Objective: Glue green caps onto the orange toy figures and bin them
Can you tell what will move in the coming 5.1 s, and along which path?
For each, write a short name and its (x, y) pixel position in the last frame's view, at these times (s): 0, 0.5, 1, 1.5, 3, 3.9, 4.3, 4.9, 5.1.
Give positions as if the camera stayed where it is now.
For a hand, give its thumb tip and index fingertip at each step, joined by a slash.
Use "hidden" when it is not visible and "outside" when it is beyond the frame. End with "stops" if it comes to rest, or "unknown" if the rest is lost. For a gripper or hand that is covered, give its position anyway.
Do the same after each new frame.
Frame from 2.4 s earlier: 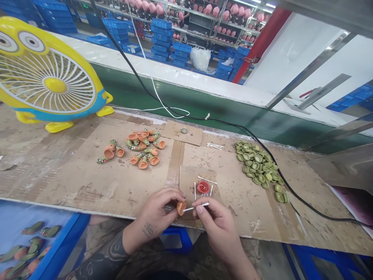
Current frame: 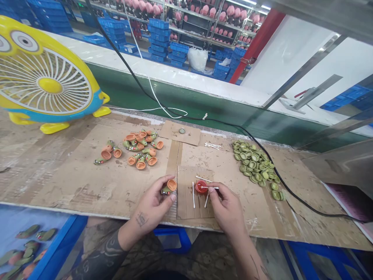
orange and green toy figure: (170, 187) (173, 192) (173, 193) (173, 194) (171, 190) (170, 189) stops
green oval cap: (276, 195) (276, 195) (276, 195) (276, 195) (276, 195) (276, 195) (276, 195) (277, 199) (248, 203)
white cotton swab: (210, 187) (213, 188) (193, 195) (193, 193) (189, 191) (215, 193) (210, 193) stops
left hand: (174, 192)/(175, 178) (175, 198)/(176, 188) (175, 199)/(178, 186) (177, 202)/(180, 188) (175, 195)/(175, 190) (173, 192)/(174, 192) (172, 189)/(171, 186) stops
right hand: (211, 186)/(205, 187) (214, 188)/(209, 187) (194, 194)/(189, 195) (194, 193)/(189, 193) (190, 188)/(186, 191) (214, 195)/(211, 193) (215, 198)/(215, 188) (279, 202)/(275, 196) (253, 204)/(246, 199)

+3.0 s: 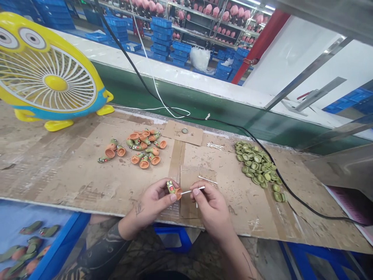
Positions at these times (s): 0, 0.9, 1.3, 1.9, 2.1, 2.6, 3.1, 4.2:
orange and green toy figure: (174, 190) (173, 188) (172, 187) (172, 185) (174, 187) (179, 206) (200, 231) (204, 255)
green oval cap: (278, 197) (278, 197) (278, 197) (279, 201) (250, 204) (242, 209) (227, 239) (220, 254)
white cotton swab: (193, 191) (217, 193) (212, 193) stops
left hand: (179, 195)/(178, 190) (176, 191)/(177, 192) (175, 188)/(174, 186) (176, 186)/(175, 184) (177, 187)/(175, 184) (184, 212)/(182, 201) (204, 243)/(208, 226) (210, 261)/(217, 255)
right hand: (193, 188)/(190, 190) (217, 195)/(213, 193) (217, 198)/(218, 188) (281, 203)/(277, 198) (255, 205)/(248, 200) (237, 209)/(235, 199) (218, 251)/(224, 228) (208, 261)/(220, 257)

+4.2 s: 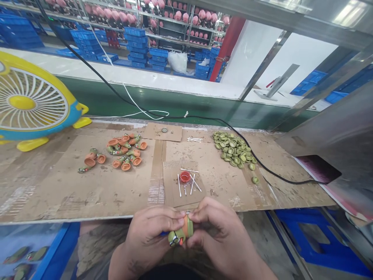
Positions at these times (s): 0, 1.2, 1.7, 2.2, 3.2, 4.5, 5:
orange and green toy figure: (89, 164) (89, 164) (89, 164) (89, 166) (160, 188) (161, 194) (163, 189)
white cotton swab: (195, 183) (194, 182) (200, 182) (207, 182) (188, 176) (176, 188) (192, 176)
right hand: (183, 237)/(190, 229) (199, 189)/(198, 186) unknown

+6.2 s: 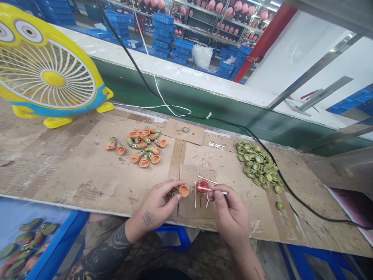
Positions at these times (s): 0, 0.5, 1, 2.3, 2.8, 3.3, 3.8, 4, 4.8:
orange and green toy figure: (182, 191) (178, 186) (177, 189) (175, 184) (175, 183) (177, 184) (178, 187) stops
white cotton swab: (213, 191) (209, 187) (214, 189) (217, 187) (215, 187) (215, 187) (196, 188) (196, 187) (221, 187)
left hand: (179, 195)/(185, 184) (179, 193)/(179, 181) (180, 195)/(181, 184) (181, 190)/(179, 180) (180, 189)/(178, 179) stops
right hand: (215, 192)/(209, 191) (210, 186)/(205, 187) (215, 190)/(209, 189) (219, 186)/(214, 187) (216, 186)/(212, 187) (218, 186)/(212, 187) (199, 186)/(194, 188) (200, 186)/(195, 188) (222, 189)/(217, 187)

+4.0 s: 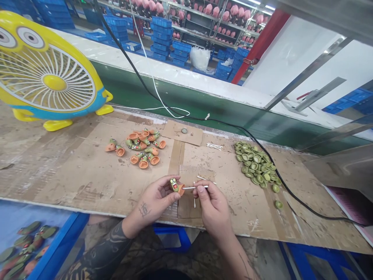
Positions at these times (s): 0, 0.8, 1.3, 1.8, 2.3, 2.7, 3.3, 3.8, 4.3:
orange and green toy figure: (177, 187) (178, 187) (177, 186) (177, 186) (177, 185) (176, 185) (181, 200) (182, 214) (187, 230)
green oval cap: (278, 205) (278, 205) (278, 205) (258, 202) (242, 199) (246, 201) (213, 216) (197, 220) (204, 236)
white cotton swab: (195, 187) (219, 187) (211, 194) stops
left hand: (182, 195)/(180, 179) (180, 190)/(179, 177) (180, 187)/(179, 176) (182, 186)/(178, 174) (181, 186)/(177, 174) (180, 187)/(177, 174) (185, 208)/(182, 194) (189, 226)/(187, 210) (193, 240)/(195, 227)
right hand: (199, 186)/(194, 188) (221, 188)/(215, 187) (215, 197)/(211, 196) (259, 195)/(258, 190) (240, 201)/(240, 194) (242, 203)/(241, 194) (207, 220)/(208, 205) (193, 221)/(192, 209) (198, 233)/(197, 229)

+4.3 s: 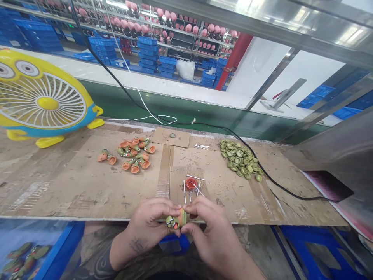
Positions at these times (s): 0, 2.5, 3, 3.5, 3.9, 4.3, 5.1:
orange and green toy figure: (111, 159) (111, 159) (108, 161) (114, 168) (170, 186) (174, 190) (174, 196)
white cotton swab: (199, 191) hidden hidden (216, 189) (202, 184) (199, 184) (193, 195)

